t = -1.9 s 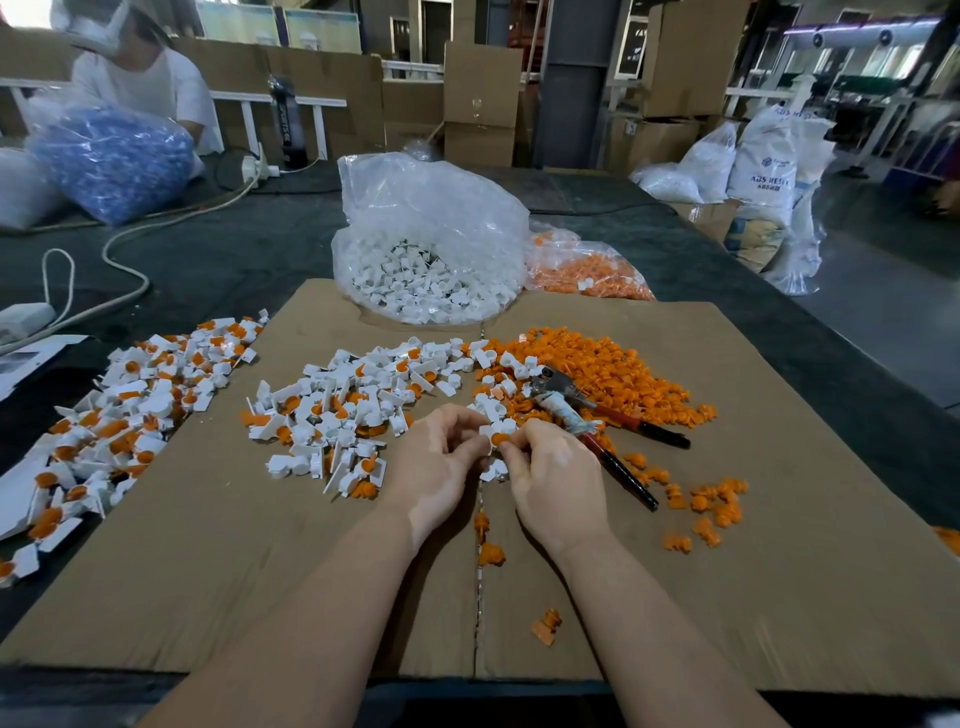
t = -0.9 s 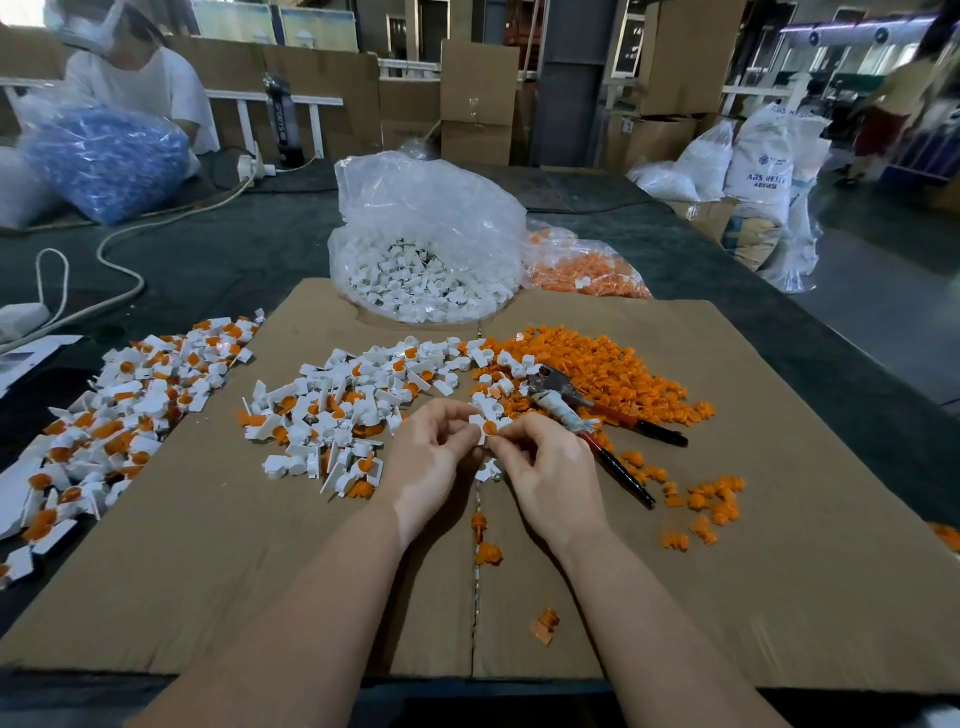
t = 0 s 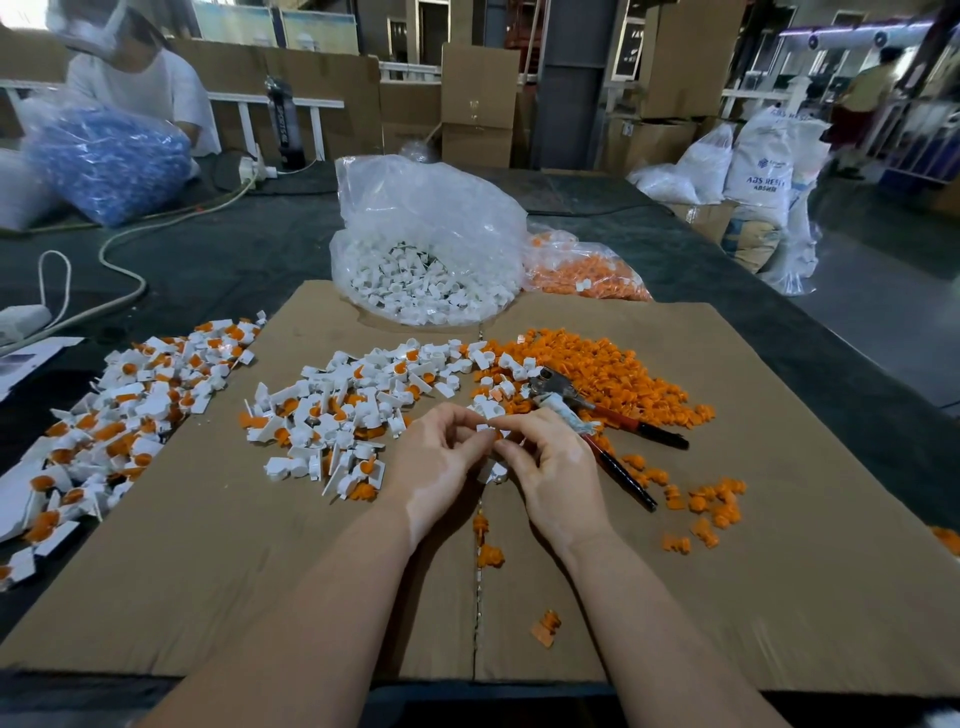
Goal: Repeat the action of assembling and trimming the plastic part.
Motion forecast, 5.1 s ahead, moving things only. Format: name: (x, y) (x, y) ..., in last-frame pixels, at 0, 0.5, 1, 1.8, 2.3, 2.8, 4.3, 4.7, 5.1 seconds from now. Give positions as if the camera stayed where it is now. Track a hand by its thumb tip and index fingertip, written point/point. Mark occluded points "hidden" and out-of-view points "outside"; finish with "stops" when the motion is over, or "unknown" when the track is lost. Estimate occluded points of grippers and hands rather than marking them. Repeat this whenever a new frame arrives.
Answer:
red and black handled cutting pliers: (588, 425) (588, 425) (569, 413) (519, 426) (530, 446) (525, 446) (590, 420) stops
small white and orange plastic part: (487, 431) (479, 425) (474, 423) (467, 412) (465, 410) (463, 411) (484, 427) (492, 434) hidden
left hand: (494, 427)/(491, 422) (486, 426)/(480, 422) (480, 422)/(475, 417) (473, 409)/(471, 404) (466, 408)/(463, 402) (464, 410)/(462, 404) (475, 415)/(481, 393) (505, 449)/(503, 406) (443, 421)/(450, 400)
right hand: (497, 436)/(487, 413) (518, 423)/(524, 394) (576, 433)/(607, 416) (513, 425)/(546, 455) (523, 437)/(541, 468) (500, 450)/(520, 458) (496, 439)/(490, 429) (506, 431)/(499, 432) (561, 433)/(547, 418)

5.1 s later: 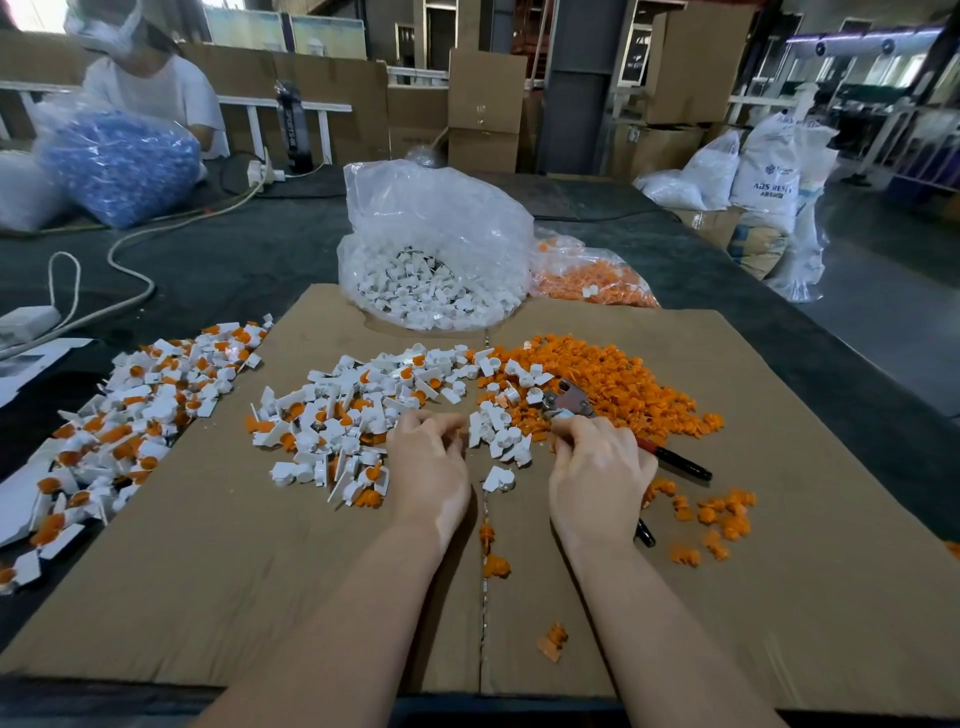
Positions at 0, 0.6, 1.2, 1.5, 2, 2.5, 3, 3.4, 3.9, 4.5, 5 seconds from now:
left hand: (449, 428)/(457, 407) (476, 432)/(485, 397) (492, 436)/(490, 418) (497, 449)/(498, 424) (495, 435)/(496, 421) (503, 443)/(503, 441) (494, 437)/(500, 421) (496, 439)/(503, 423) (502, 441)/(505, 423) (499, 442)/(502, 423) (494, 437)/(495, 420)
right hand: (568, 441)/(554, 426) (549, 471)/(541, 442) (533, 455)/(531, 445) (527, 448)/(515, 431) (516, 441)/(522, 446) (510, 449)/(526, 466) (502, 451)/(503, 417) (507, 446)/(512, 445) (502, 450)/(496, 425) (497, 452)/(497, 422) (573, 440)/(630, 414)

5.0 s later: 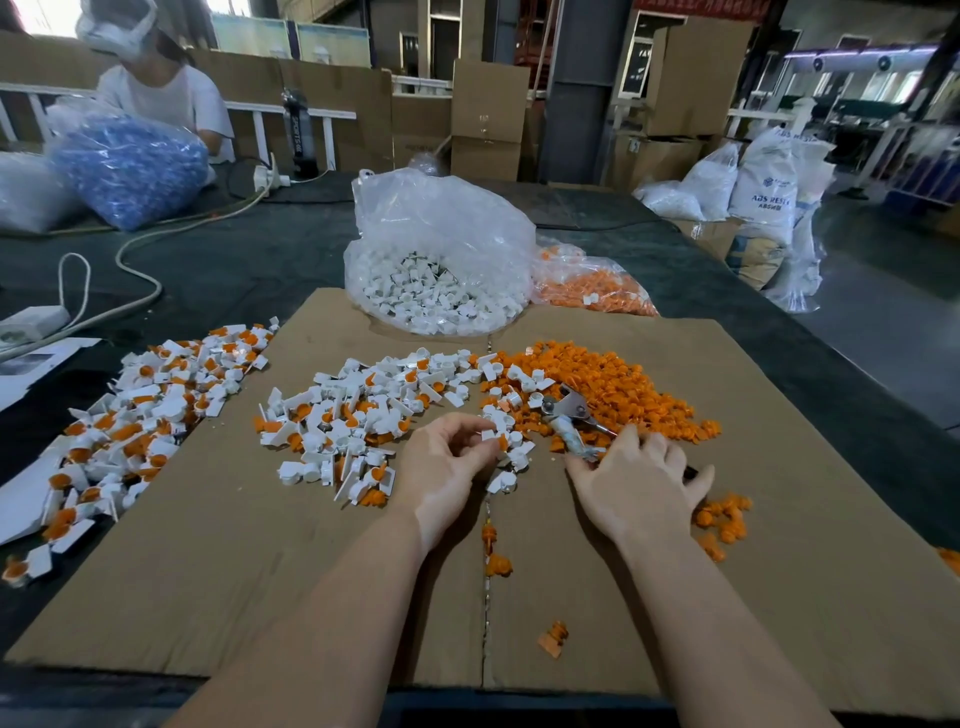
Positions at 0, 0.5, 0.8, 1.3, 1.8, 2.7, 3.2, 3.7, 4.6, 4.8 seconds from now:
red and black handled cutting pliers: (585, 432) (550, 425) (535, 451) (540, 460) (532, 454) (585, 411) (607, 435) stops
small white and orange plastic part: (489, 437) (480, 423) (477, 420) (472, 419) (473, 424) (470, 427) (494, 445) (472, 438) (431, 415) (435, 410)
left hand: (497, 439)/(498, 423) (489, 424)/(484, 410) (482, 422)/(479, 409) (474, 420)/(469, 407) (474, 424)/(472, 411) (480, 424)/(480, 392) (506, 455)/(505, 409) (495, 450)/(493, 407) (448, 437)/(449, 407) (462, 435)/(459, 401)
right hand: (574, 444)/(630, 419) (551, 434)/(569, 461) (530, 446)/(561, 484) (528, 455)/(544, 479) (509, 444)/(525, 475) (545, 445)/(558, 414) (505, 449)/(503, 446) (536, 436)/(528, 429) (574, 445)/(562, 425) (567, 447)/(561, 432)

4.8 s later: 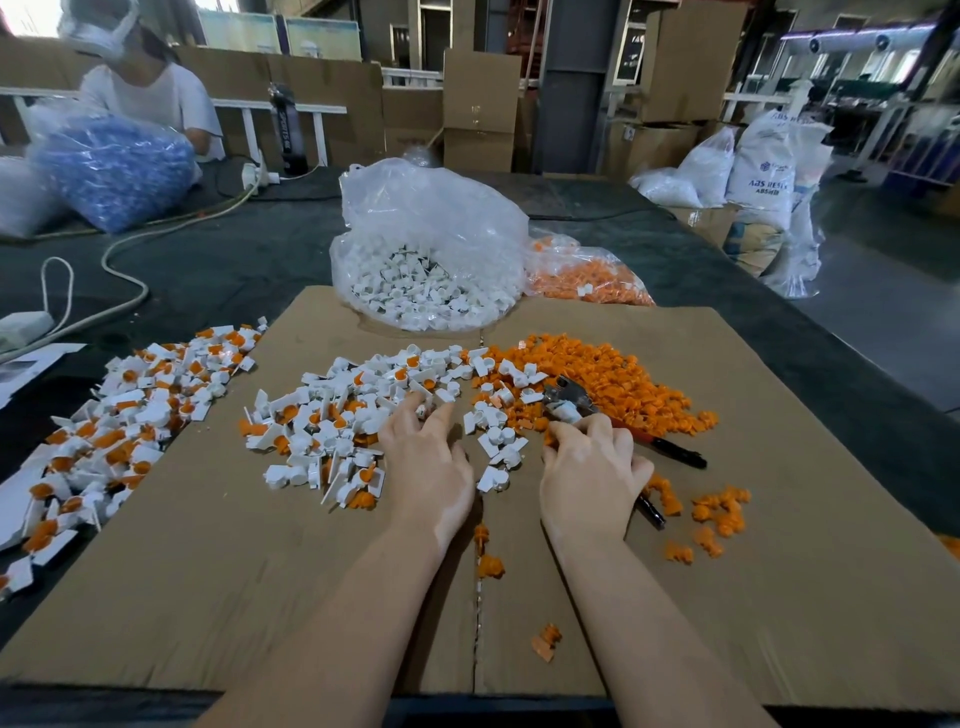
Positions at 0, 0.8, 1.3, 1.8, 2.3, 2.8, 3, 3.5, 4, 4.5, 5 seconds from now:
small white and orange plastic part: hidden (500, 464) (494, 454) (495, 446) (492, 440) (492, 442) (495, 448) (490, 438) (491, 442) (490, 439) (475, 430)
left hand: (453, 433)/(449, 398) (520, 454)/(511, 439) (506, 448)/(505, 440) (491, 437)/(491, 428) (480, 430)/(484, 419) (483, 435)/(485, 435) (485, 441)/(490, 441) (474, 426)/(486, 420) (477, 430)/(487, 422) (490, 435)/(491, 425) (481, 427)/(479, 420)
right hand: (561, 443)/(555, 427) (553, 451)/(555, 452) (536, 433)/(535, 438) (515, 436)/(518, 439) (503, 436)/(510, 443) (501, 442)/(514, 449) (497, 449)/(510, 458) (494, 451)/(494, 418) (497, 445)/(488, 425) (496, 445)/(491, 430) (568, 417)/(600, 394)

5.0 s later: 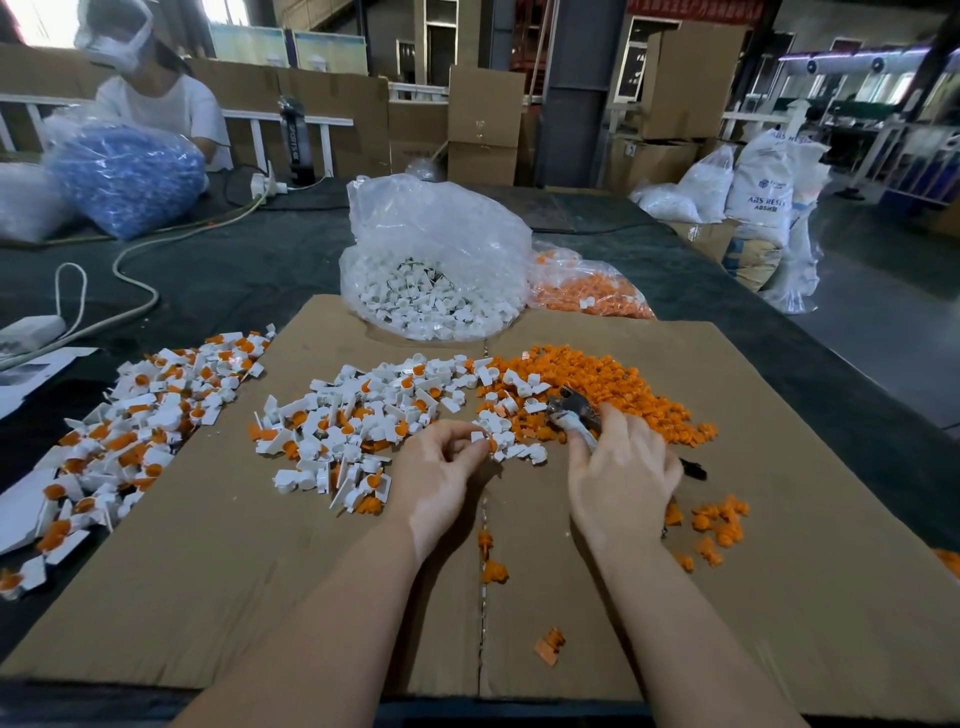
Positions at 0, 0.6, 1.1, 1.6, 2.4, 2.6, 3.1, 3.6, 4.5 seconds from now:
red and black handled cutting pliers: (585, 426) (572, 424) (532, 461) (527, 465) (586, 441) (580, 434) (598, 441) stops
small white and orange plastic part: (480, 438) (471, 425) (466, 420) (467, 422) (477, 437) (481, 440) (493, 453) (491, 458) (493, 461)
left hand: (486, 435)/(484, 428) (482, 424)/(483, 425) (468, 418)/(470, 414) (465, 420)/(466, 418) (477, 427)/(485, 416) (480, 431)/(490, 417) (510, 464)/(508, 425) (508, 466)/(505, 429) (513, 471)/(512, 442)
right hand: (572, 426)/(602, 405) (565, 427)/(591, 425) (513, 451)/(519, 483) (506, 462)/(516, 485) (552, 449)/(604, 435) (553, 441)/(594, 410) (509, 456)/(502, 450) (503, 461)/(502, 454) (507, 462)/(500, 463)

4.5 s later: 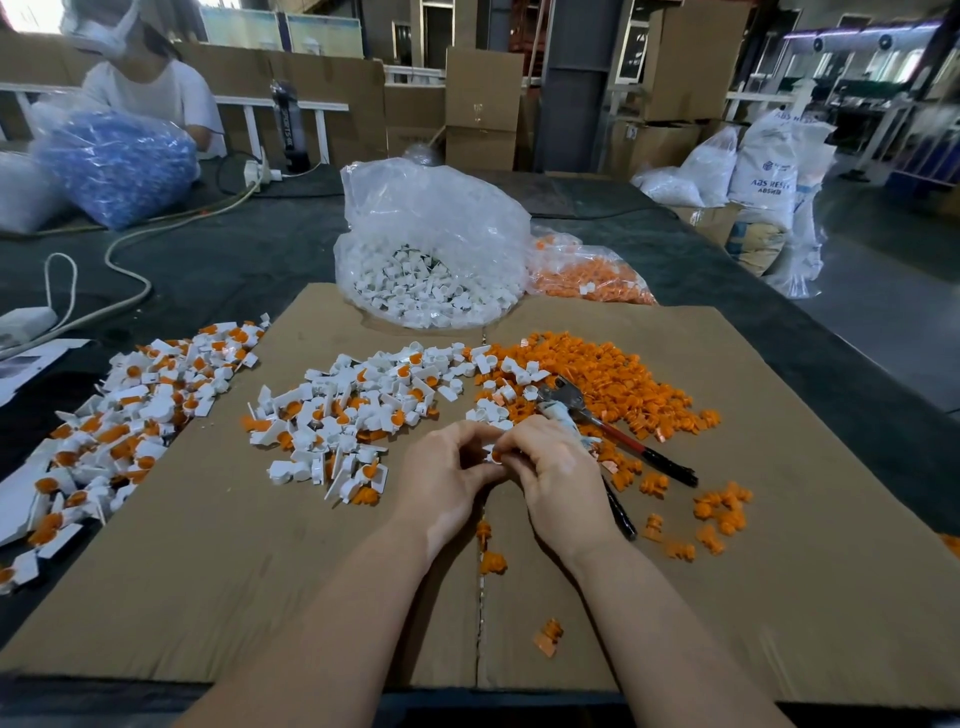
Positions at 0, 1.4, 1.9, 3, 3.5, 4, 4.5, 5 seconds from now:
left hand: (511, 460)/(510, 431) (494, 435)/(500, 420) (504, 445)/(498, 416) (485, 436)/(489, 436) (482, 434)/(487, 432) (482, 433)/(491, 434) (491, 434)/(491, 438) (491, 436)/(487, 441)
right hand: (505, 451)/(498, 453) (544, 452)/(524, 430) (541, 456)/(526, 443) (509, 439)/(518, 456) (497, 443)/(505, 448) (498, 446)/(495, 427) stops

